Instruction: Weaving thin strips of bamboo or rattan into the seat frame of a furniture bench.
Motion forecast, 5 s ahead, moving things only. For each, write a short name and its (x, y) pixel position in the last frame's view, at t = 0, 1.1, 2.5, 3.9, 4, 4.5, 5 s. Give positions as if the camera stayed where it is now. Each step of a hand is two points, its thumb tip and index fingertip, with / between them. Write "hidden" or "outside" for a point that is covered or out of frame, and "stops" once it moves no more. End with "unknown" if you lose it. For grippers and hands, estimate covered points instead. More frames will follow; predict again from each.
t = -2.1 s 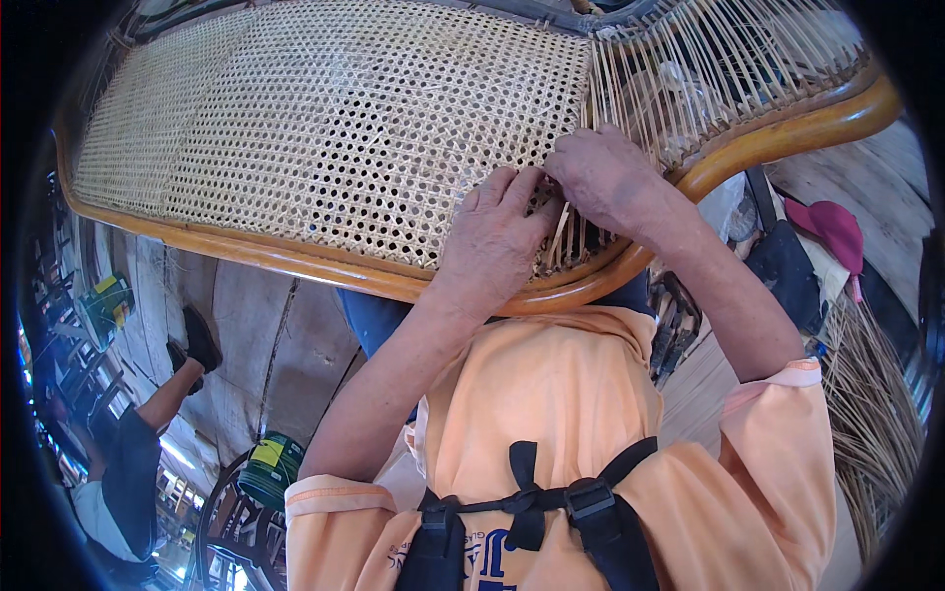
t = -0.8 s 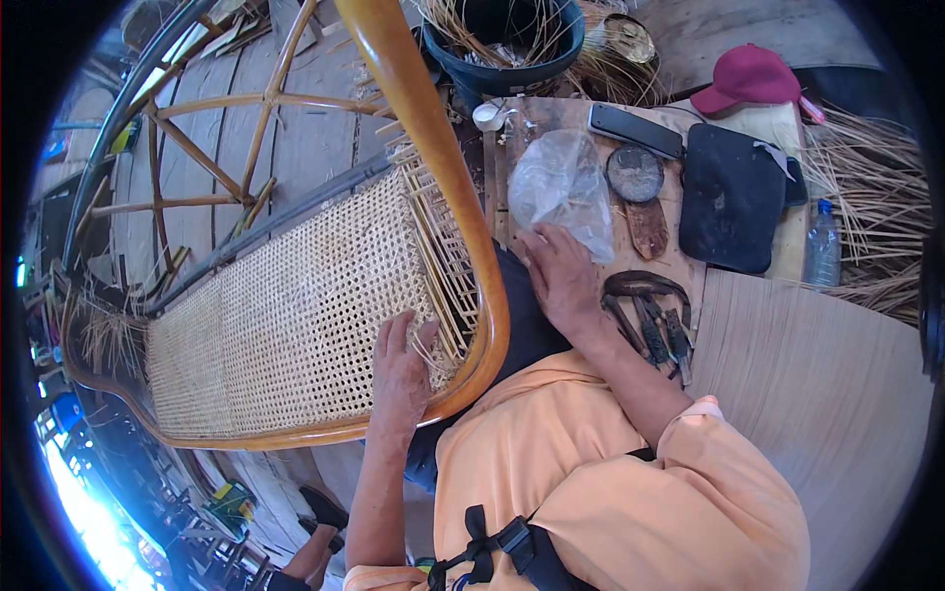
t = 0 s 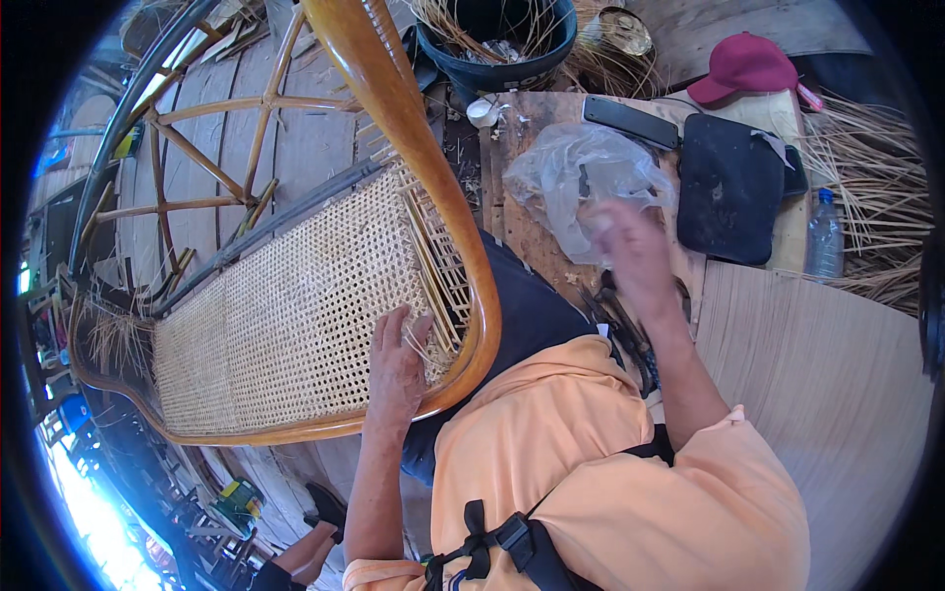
clear plastic bag: (585, 185) (582, 180) (580, 184) (547, 231) stops
small rattan peg: hidden hidden hidden (431, 294) (434, 293) (425, 303) (416, 311)
left hand: (411, 352)/(427, 317) (408, 351)/(427, 314) (411, 350)/(428, 314) (454, 338)/(441, 307) (454, 340)/(442, 306) (454, 337)/(439, 307) (429, 341)/(422, 314)
right hand: (603, 224)/(594, 205) (568, 168)/(562, 150) (568, 155)/(573, 149) (432, 287)/(427, 283) (435, 287)/(432, 284) (455, 294)/(443, 291) (455, 238)/(442, 219)

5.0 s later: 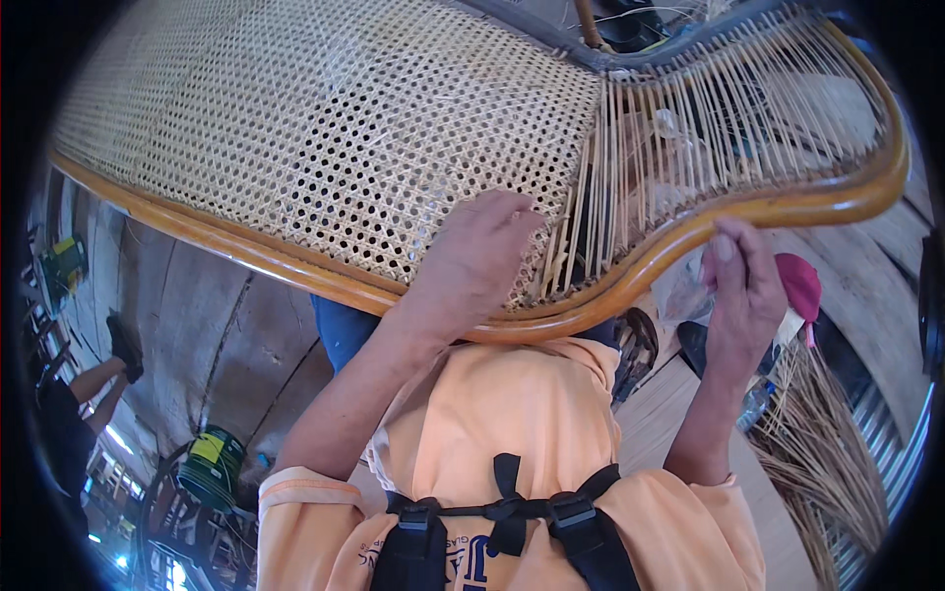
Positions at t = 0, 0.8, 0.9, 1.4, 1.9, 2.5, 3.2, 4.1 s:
small rattan peg: (537, 219) (543, 247) (540, 242) (540, 240) hidden hidden hidden hidden
left hand: (521, 256)/(542, 227) (542, 256)/(540, 252) (531, 247)/(524, 240) (535, 243)/(529, 231) (535, 237)/(528, 232) (544, 228)/(538, 222) (549, 232)/(541, 221) (533, 233)/(518, 223)
right hand: (712, 246)/(715, 223) (627, 306)/(621, 300) (632, 305)/(625, 300) (602, 352)/(611, 340) (610, 344)/(617, 334) (618, 337)/(619, 332) (619, 332)/(621, 334) (629, 349)/(631, 344)

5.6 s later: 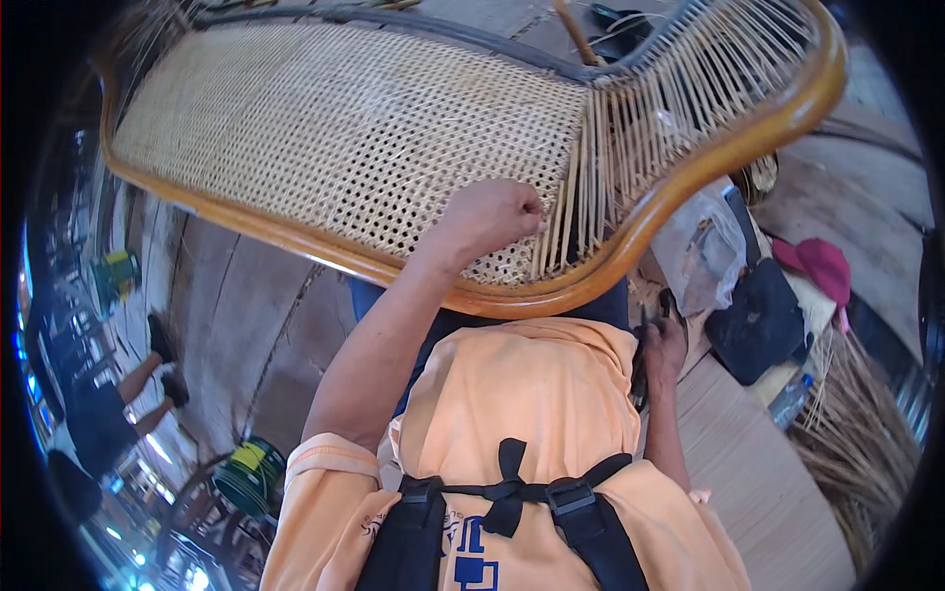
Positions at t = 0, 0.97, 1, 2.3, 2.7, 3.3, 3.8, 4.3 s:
black-handled scissors: (654, 332) (659, 336) (657, 333) (586, 235) (681, 317) (656, 366) stops
thin glue applicator stick: hidden hidden hidden hidden hidden hidden (687, 125) (666, 119)
left hand: (538, 224)/(532, 218) (539, 223)/(530, 218) (539, 222)/(529, 218) (543, 218)/(538, 217) (452, 175)/(444, 178) (439, 238)/(438, 234) (512, 274)/(513, 257) (502, 281)/(505, 270)
right hand: (646, 327)/(653, 325) (675, 362)/(647, 336) (675, 363)/(645, 337) (606, 262)/(632, 245) (663, 332)/(677, 325) (671, 296)/(670, 290) (698, 136)/(696, 128) (673, 118)/(675, 120)

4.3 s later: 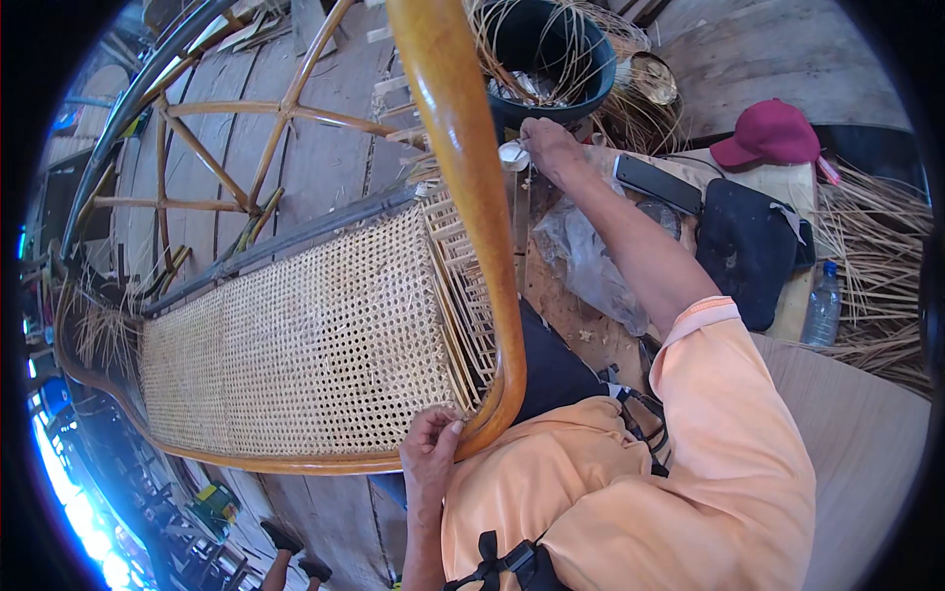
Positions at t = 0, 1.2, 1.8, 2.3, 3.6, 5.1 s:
thin glue applicator stick: (520, 145) hidden (503, 369) (496, 378) (492, 384) (477, 396)
left hand: (456, 423)/(454, 413) (467, 413)/(469, 402) (473, 409)/(483, 401) stops
right hand: (525, 139)/(529, 138) (617, 104)/(611, 110) (529, 360)/(527, 363) (517, 373)/(512, 364) (513, 373)/(510, 372) (509, 399)/(497, 393)

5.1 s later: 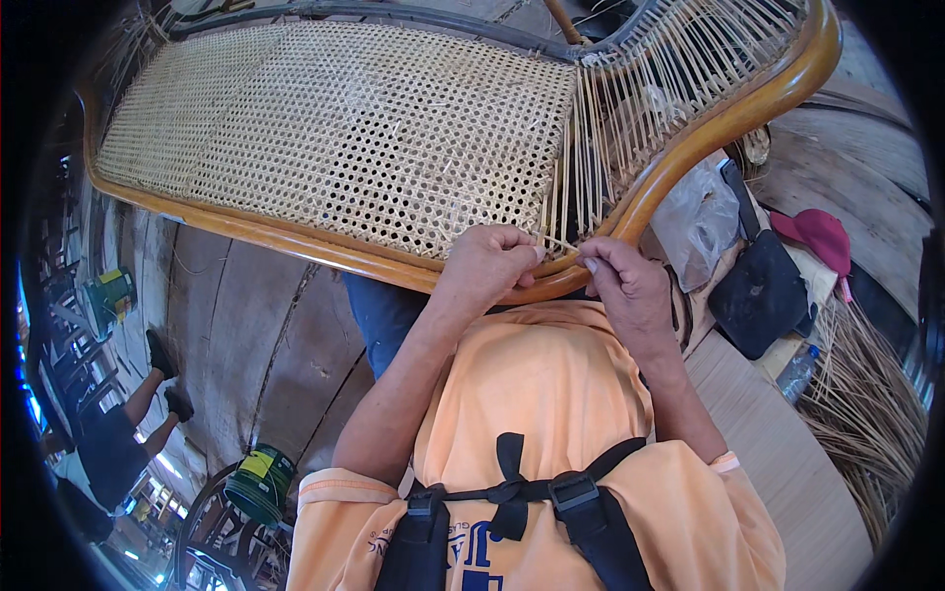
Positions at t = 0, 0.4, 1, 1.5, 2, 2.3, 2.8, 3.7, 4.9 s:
small rattan peg: (542, 245) (539, 246) (542, 242) (548, 238) (541, 243) (536, 246) (530, 251) (522, 254) hidden
left hand: (541, 252)/(537, 256) (538, 253)/(535, 257) (534, 245)/(533, 250) (539, 241)/(532, 242) (528, 249)/(525, 250) (515, 251)/(506, 247) (524, 247)/(509, 229) (521, 251)/(510, 243) (450, 248)/(448, 244)
right hand: (593, 263)/(584, 250) (598, 265)/(592, 250) (598, 266)/(592, 249) (603, 257)/(597, 242) (779, 198)/(771, 188) (685, 112)/(684, 107) (737, 174)/(731, 165) (669, 320)/(666, 322) (660, 266)/(663, 261)

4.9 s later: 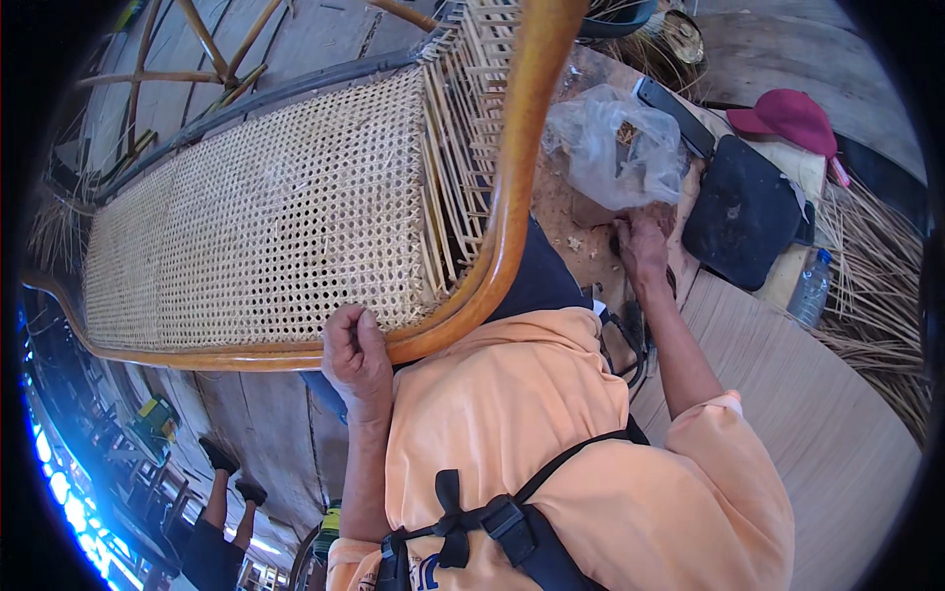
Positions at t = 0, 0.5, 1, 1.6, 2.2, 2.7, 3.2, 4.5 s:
small rattan peg: hidden hidden (441, 289) (393, 275) (446, 294) (444, 303) (448, 301) hidden
left hand: (365, 315)/(362, 312) (434, 310)/(417, 300) (437, 293)/(402, 276) (404, 284)/(388, 274) (435, 302)/(429, 297) (441, 315)/(432, 309) (444, 318)/(433, 319) (447, 301)/(437, 293)
right hand: (619, 222)/(622, 214) (621, 231)/(625, 225) (614, 285)/(609, 270) (494, 249)/(486, 234) (437, 257)/(432, 250) (451, 281)/(442, 272) (441, 279)/(437, 273) (484, 255)/(457, 247)

